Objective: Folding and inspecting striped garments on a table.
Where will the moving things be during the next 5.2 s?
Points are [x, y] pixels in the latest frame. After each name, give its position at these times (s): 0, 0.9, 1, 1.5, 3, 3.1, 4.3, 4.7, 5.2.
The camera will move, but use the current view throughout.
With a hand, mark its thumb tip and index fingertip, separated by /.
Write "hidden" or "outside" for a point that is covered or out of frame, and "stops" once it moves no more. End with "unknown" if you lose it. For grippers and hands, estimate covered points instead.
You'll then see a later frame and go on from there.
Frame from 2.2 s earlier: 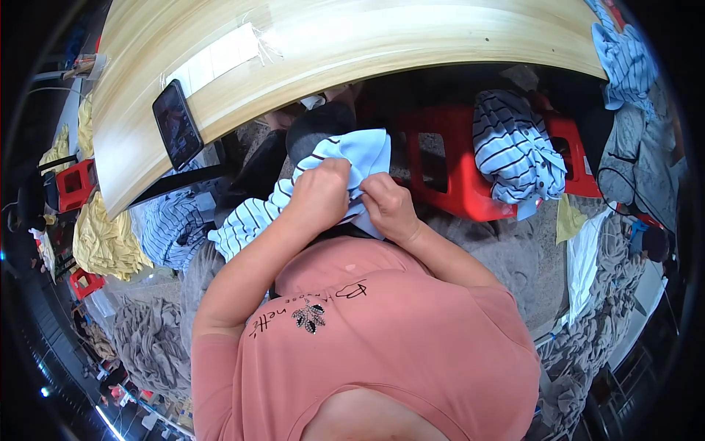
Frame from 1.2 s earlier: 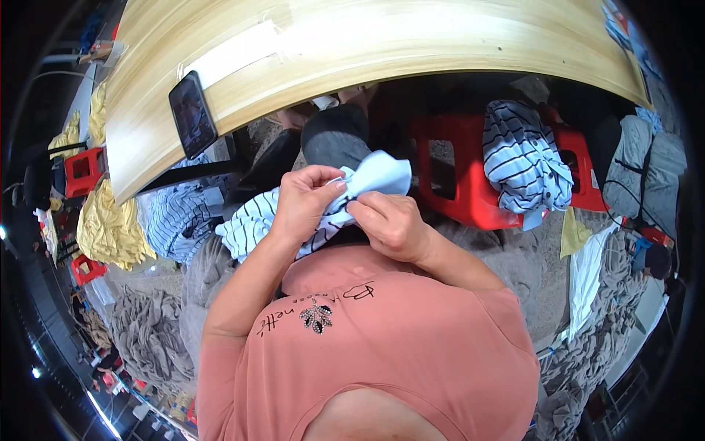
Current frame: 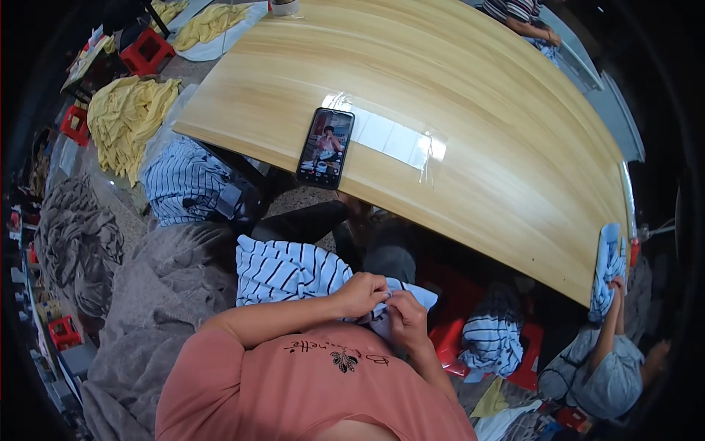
light blue striped polo shirt: [314, 278] [301, 258] [301, 257] [302, 258] hidden [88, 187] hidden hidden hidden
black smartphone: [326, 148] [326, 148] [326, 148] [326, 148] [326, 148] [326, 148] [325, 135] [322, 131] [321, 129]
left hand: [386, 295]/[383, 296] [373, 263]/[370, 261] [373, 262]/[370, 260] [376, 272]/[374, 263] unknown
right hand: [391, 306]/[389, 302] [376, 273]/[380, 266] [377, 272]/[380, 266] [382, 274]/[384, 269] [350, 282]/[353, 274] [351, 286]/[356, 278] [358, 292]/[358, 287] stops

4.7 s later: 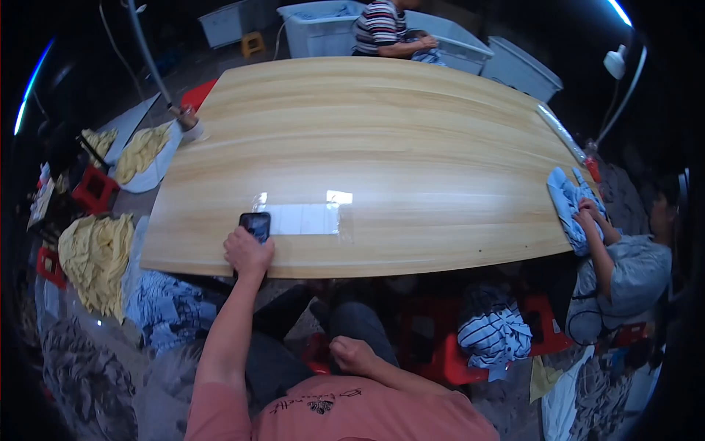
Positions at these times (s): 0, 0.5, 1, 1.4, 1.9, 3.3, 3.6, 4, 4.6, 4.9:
black smartphone: [254, 233] [254, 231] [257, 232] [210, 223] stops
left hand: [268, 241]/[243, 234] [266, 240]/[244, 232] [269, 237]/[244, 231] [238, 240]/[216, 225] unknown
right hand: [337, 354]/[335, 350] [336, 351]/[333, 348] [339, 353]/[336, 349] [341, 351]/[337, 346] [335, 351]/[334, 348] [318, 365]/[317, 360] stops

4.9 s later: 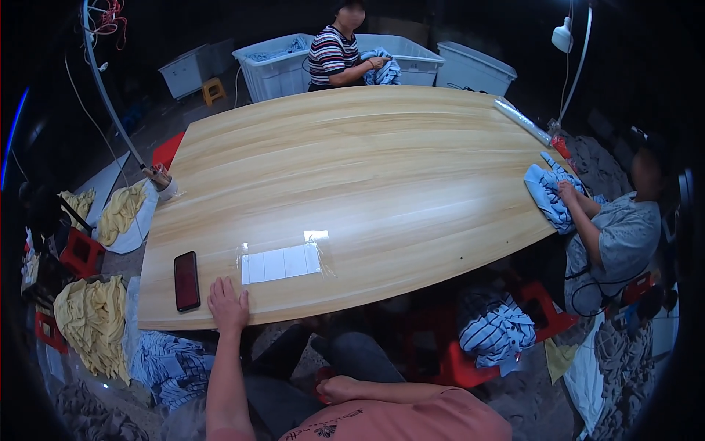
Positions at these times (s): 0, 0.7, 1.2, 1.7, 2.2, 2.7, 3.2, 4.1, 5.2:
light blue striped polo shirt: [381, 68] [381, 68] [381, 68] [309, 220] [335, 322] [318, 355] [313, 357] [327, 345] [287, 393]
left hand: [243, 294]/[226, 280] [242, 294]/[225, 282] [257, 274]/[235, 262] [318, 280]/[317, 274] [319, 346]/[320, 324] [215, 364]/[228, 346] [240, 367]/[253, 355] [286, 397]/[277, 383] [263, 380]/[268, 351]
right hand: [326, 399]/[325, 395] [327, 399]/[327, 395] [325, 401]/[323, 396] [327, 405]/[326, 401] [327, 405]/[324, 398] [370, 344]/[372, 325] [340, 390]/[329, 368] [380, 326]/[390, 314] [364, 323]/[374, 306]

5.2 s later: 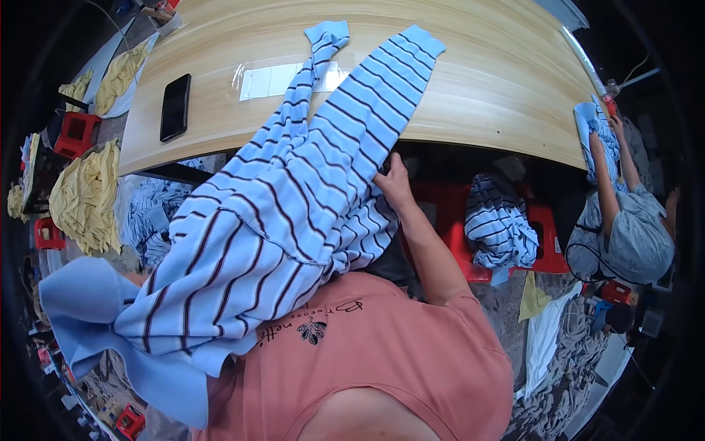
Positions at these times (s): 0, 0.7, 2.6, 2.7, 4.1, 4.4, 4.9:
light blue striped polo shirt: [270, 243] [258, 254] [260, 243] [261, 243] [217, 242] [238, 240] [253, 222]
left hand: [237, 217]/[250, 181] [245, 209]/[250, 178] [284, 220]/[273, 180] [293, 213]/[284, 175] [255, 218]/[246, 175] [229, 252]/[209, 203] [206, 284]/[215, 265]
right hand: [369, 171]/[384, 155] [337, 252]/[329, 243] [329, 210]/[296, 195] [331, 207]/[304, 191] [293, 257]/[297, 212] [322, 201]/[317, 178] [314, 188]/[304, 172]

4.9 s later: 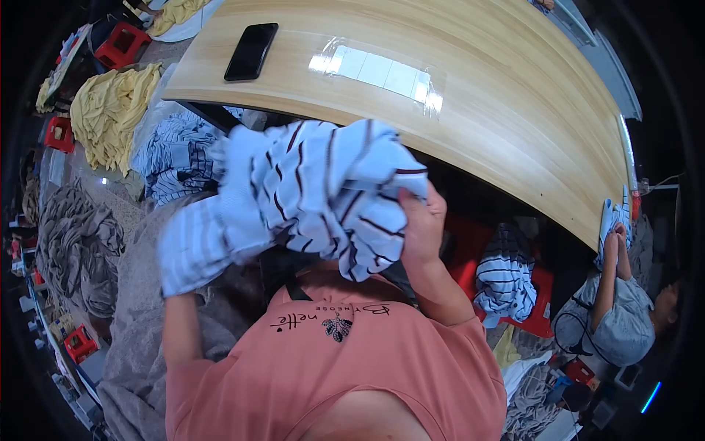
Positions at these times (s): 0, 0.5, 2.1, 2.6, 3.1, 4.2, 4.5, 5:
light blue striped polo shirt: [308, 198] [322, 208] [324, 214] [347, 210] [324, 208] [336, 212] stops
left hand: [225, 243]/[238, 226] [302, 198]/[306, 188] [361, 303]/[354, 298] [331, 270]/[333, 264] [166, 187]/[171, 181] [273, 202]/[275, 200] [324, 218]/[320, 214] [343, 197]/[341, 203]
right hand: [398, 190]/[391, 171] [377, 210]/[377, 186] [315, 217]/[312, 192] [359, 210]/[365, 179] [434, 206]/[434, 195] [444, 203]/[444, 194] [408, 229]/[412, 213] [350, 223]/[347, 216]

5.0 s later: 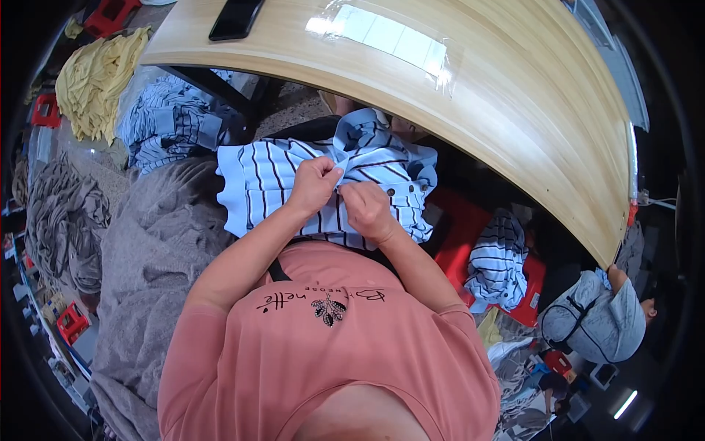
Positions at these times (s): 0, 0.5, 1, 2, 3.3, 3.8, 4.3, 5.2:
light blue striped polo shirt: [331, 187] [326, 180] [327, 184] [333, 186] [342, 188] [343, 188] [340, 189] [349, 188]
left hand: [341, 171]/[339, 176] [335, 187]/[335, 193] [330, 179]/[329, 180] [331, 174]/[323, 173] [359, 176]/[358, 173] [357, 176]/[357, 177] [352, 178]/[351, 178] [359, 181]/[354, 175]
right hand: [347, 199]/[345, 193] [348, 197]/[339, 192] [339, 188]/[338, 182] [356, 188]/[355, 181] [376, 196]/[374, 189] [370, 188]/[365, 180] [358, 188]/[361, 178] [382, 196]/[384, 187]

